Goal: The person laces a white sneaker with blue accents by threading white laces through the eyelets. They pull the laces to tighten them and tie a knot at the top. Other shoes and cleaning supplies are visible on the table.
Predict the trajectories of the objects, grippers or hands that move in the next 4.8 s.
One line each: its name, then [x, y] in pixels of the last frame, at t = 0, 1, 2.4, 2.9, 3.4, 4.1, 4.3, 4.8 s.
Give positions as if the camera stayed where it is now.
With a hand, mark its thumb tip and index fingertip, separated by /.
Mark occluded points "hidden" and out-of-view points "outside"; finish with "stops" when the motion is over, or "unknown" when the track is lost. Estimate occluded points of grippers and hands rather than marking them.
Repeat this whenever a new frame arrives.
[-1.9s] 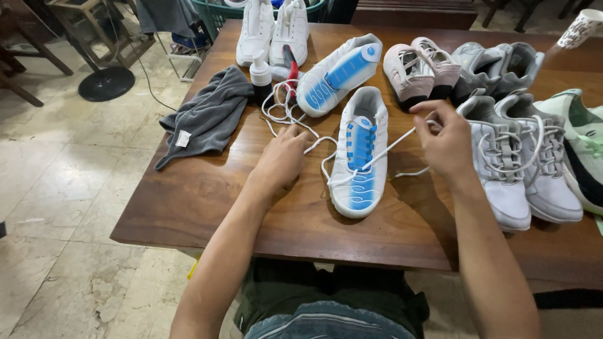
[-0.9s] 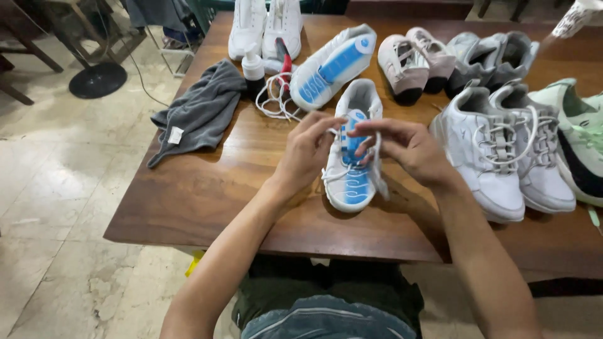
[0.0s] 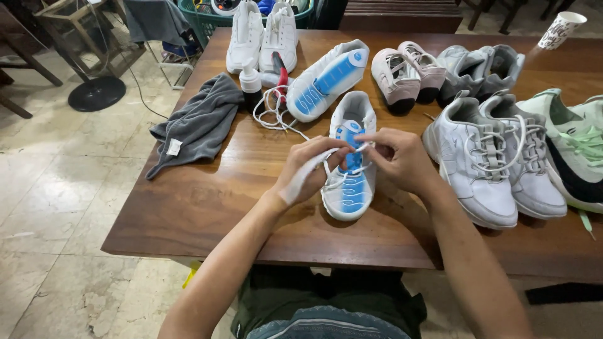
white shoelace: [341, 155] [326, 181] [331, 155] [336, 153] [339, 161] [345, 162] stops
left hand: [347, 151]/[351, 150] [342, 174]/[344, 165] [346, 140]/[341, 121] [344, 140]/[342, 124] [344, 156]/[349, 155] [349, 149]/[350, 136] stops
right hand: [364, 149]/[357, 137] [337, 177]/[331, 169] [343, 158]/[346, 151] [340, 161]/[340, 138] [341, 155]/[343, 142] [347, 148]/[347, 138] [346, 150]/[345, 141] [340, 153]/[338, 150]

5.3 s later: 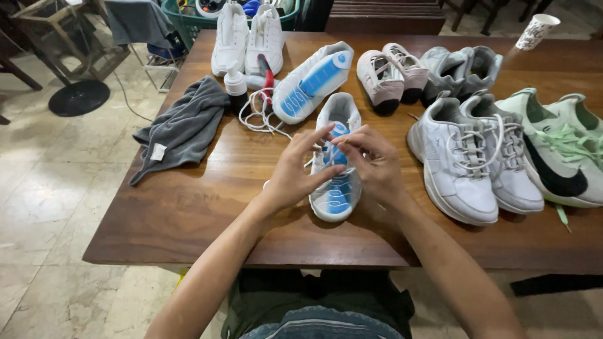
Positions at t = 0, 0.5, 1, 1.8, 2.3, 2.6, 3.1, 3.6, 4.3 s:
white shoelace: [334, 157] [365, 149] [350, 148] [370, 134] [378, 144] [354, 157] [363, 145] [365, 142] [359, 150]
left hand: [344, 169]/[334, 123] [346, 182]/[347, 150] [341, 175]/[344, 142] [327, 149]/[329, 139] [348, 190]/[343, 152] [348, 190]/[344, 151] [346, 192]/[343, 151] [338, 171]/[342, 162] [326, 147]/[328, 142]
right hand: [336, 143]/[334, 141] [422, 102]/[411, 101] [366, 128]/[375, 130] [470, 98]/[441, 110] [451, 95]/[441, 106] [344, 161]/[358, 145] [372, 142]/[372, 135] [375, 127]/[378, 123] [368, 126]/[374, 126]

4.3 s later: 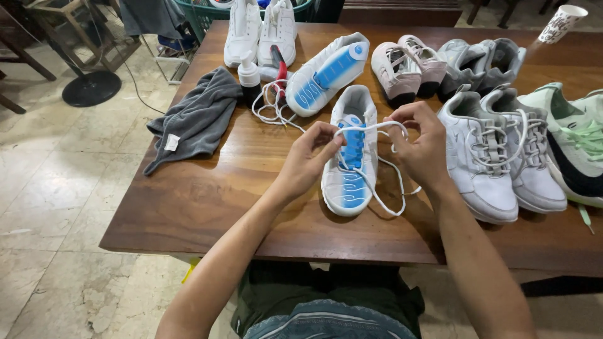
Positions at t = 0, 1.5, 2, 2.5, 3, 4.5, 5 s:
white shoelace: [375, 143] [330, 160] [348, 169] [339, 170] [359, 164] [375, 150] [353, 157]
left hand: [341, 140]/[344, 135] [268, 103]/[279, 113] [346, 155]/[340, 140] [307, 127]/[316, 116] [359, 170]/[355, 164] [359, 161]/[366, 156] [358, 162]/[359, 155]
right hand: [385, 119]/[391, 119] [353, 173]/[359, 167] [359, 179]/[360, 170] [363, 174]/[364, 164] [363, 166]/[363, 152] [383, 140]/[382, 136] [380, 141]/[369, 144]

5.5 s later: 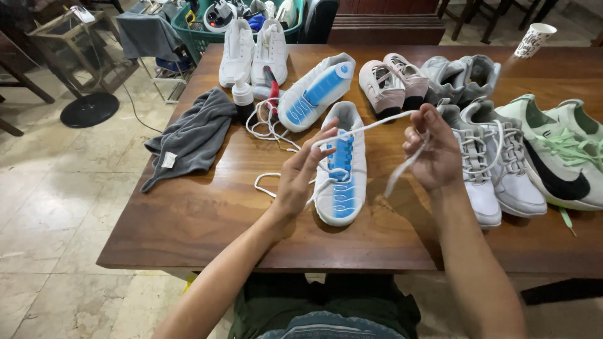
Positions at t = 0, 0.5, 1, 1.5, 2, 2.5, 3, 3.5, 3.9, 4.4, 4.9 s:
white shoelace: [358, 132] [374, 173] [378, 198] [354, 178] [353, 187] [356, 194] [354, 194] [353, 195] [354, 192] [365, 170] [364, 191]
left hand: [318, 148]/[336, 130] [341, 165]/[364, 165] [353, 181]/[360, 151] [341, 165]/[347, 159] [343, 170]/[346, 163] [339, 183]/[342, 181] [337, 184]/[346, 181] [339, 180]/[348, 174] [342, 176]/[349, 166] [351, 192]/[346, 185] [347, 191]/[344, 182]
right hand: [431, 118]/[423, 107] [427, 112]/[420, 99] [381, 134]/[370, 140] [362, 155]/[363, 168] [345, 171]/[341, 162] [354, 185]/[354, 177] [351, 185]/[356, 183] [347, 183]/[355, 182] [343, 181]/[352, 172] [448, 97]/[453, 94] [352, 173]/[347, 169]

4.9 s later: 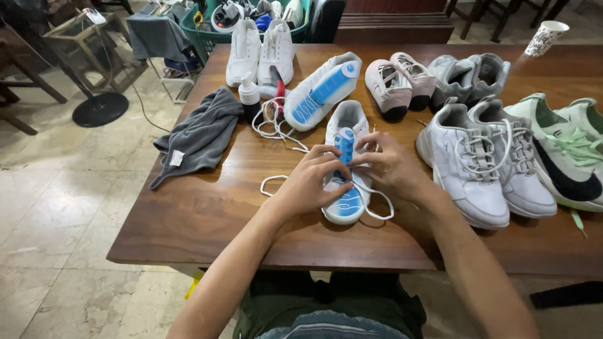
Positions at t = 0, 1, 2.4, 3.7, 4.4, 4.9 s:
white shoelace: [367, 188] [372, 157] [338, 178] [312, 180] [321, 189] [320, 192]
left hand: [351, 187]/[348, 179] [351, 189]/[351, 175] [331, 167]/[342, 142] [334, 173]/[333, 164] [331, 178]/[331, 181] [332, 182]/[329, 182]
right hand: [356, 170]/[351, 166] [415, 119]/[411, 118] [342, 169]/[338, 163] [348, 169]/[341, 165] [349, 172]/[342, 169] [345, 173]/[340, 166]

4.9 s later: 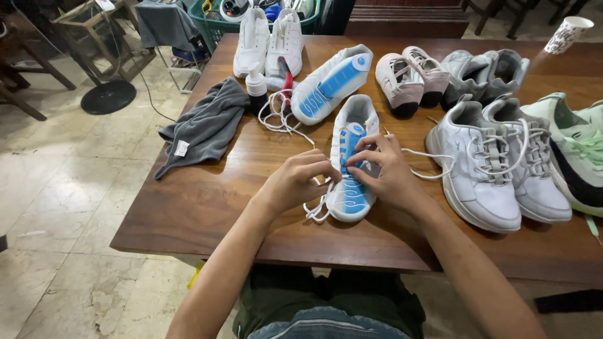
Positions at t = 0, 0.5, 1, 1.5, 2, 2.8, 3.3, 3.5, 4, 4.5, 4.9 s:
white shoelace: [325, 190] [325, 193] [328, 190] [325, 189] [338, 182] [352, 155] [369, 132] [340, 146] [371, 132] [356, 146] [356, 154]
left hand: [337, 180]/[334, 180] [336, 176]/[336, 179] [341, 182]/[340, 180] [340, 176]/[340, 172] [346, 168]/[349, 155] [348, 134]/[352, 132] [344, 134]/[347, 132] [327, 120]/[334, 111] [362, 164]/[361, 152] [349, 144]/[348, 143] [345, 142]/[345, 140]
right hand: [351, 171]/[347, 164] [350, 172]/[347, 165] [346, 175]/[347, 167] [347, 174]/[344, 163] [355, 152]/[354, 145] [367, 138]/[366, 135] [377, 135]/[380, 133] [341, 170]/[340, 153] [397, 127]/[394, 121] [366, 169]/[360, 155] [369, 170]/[372, 159]

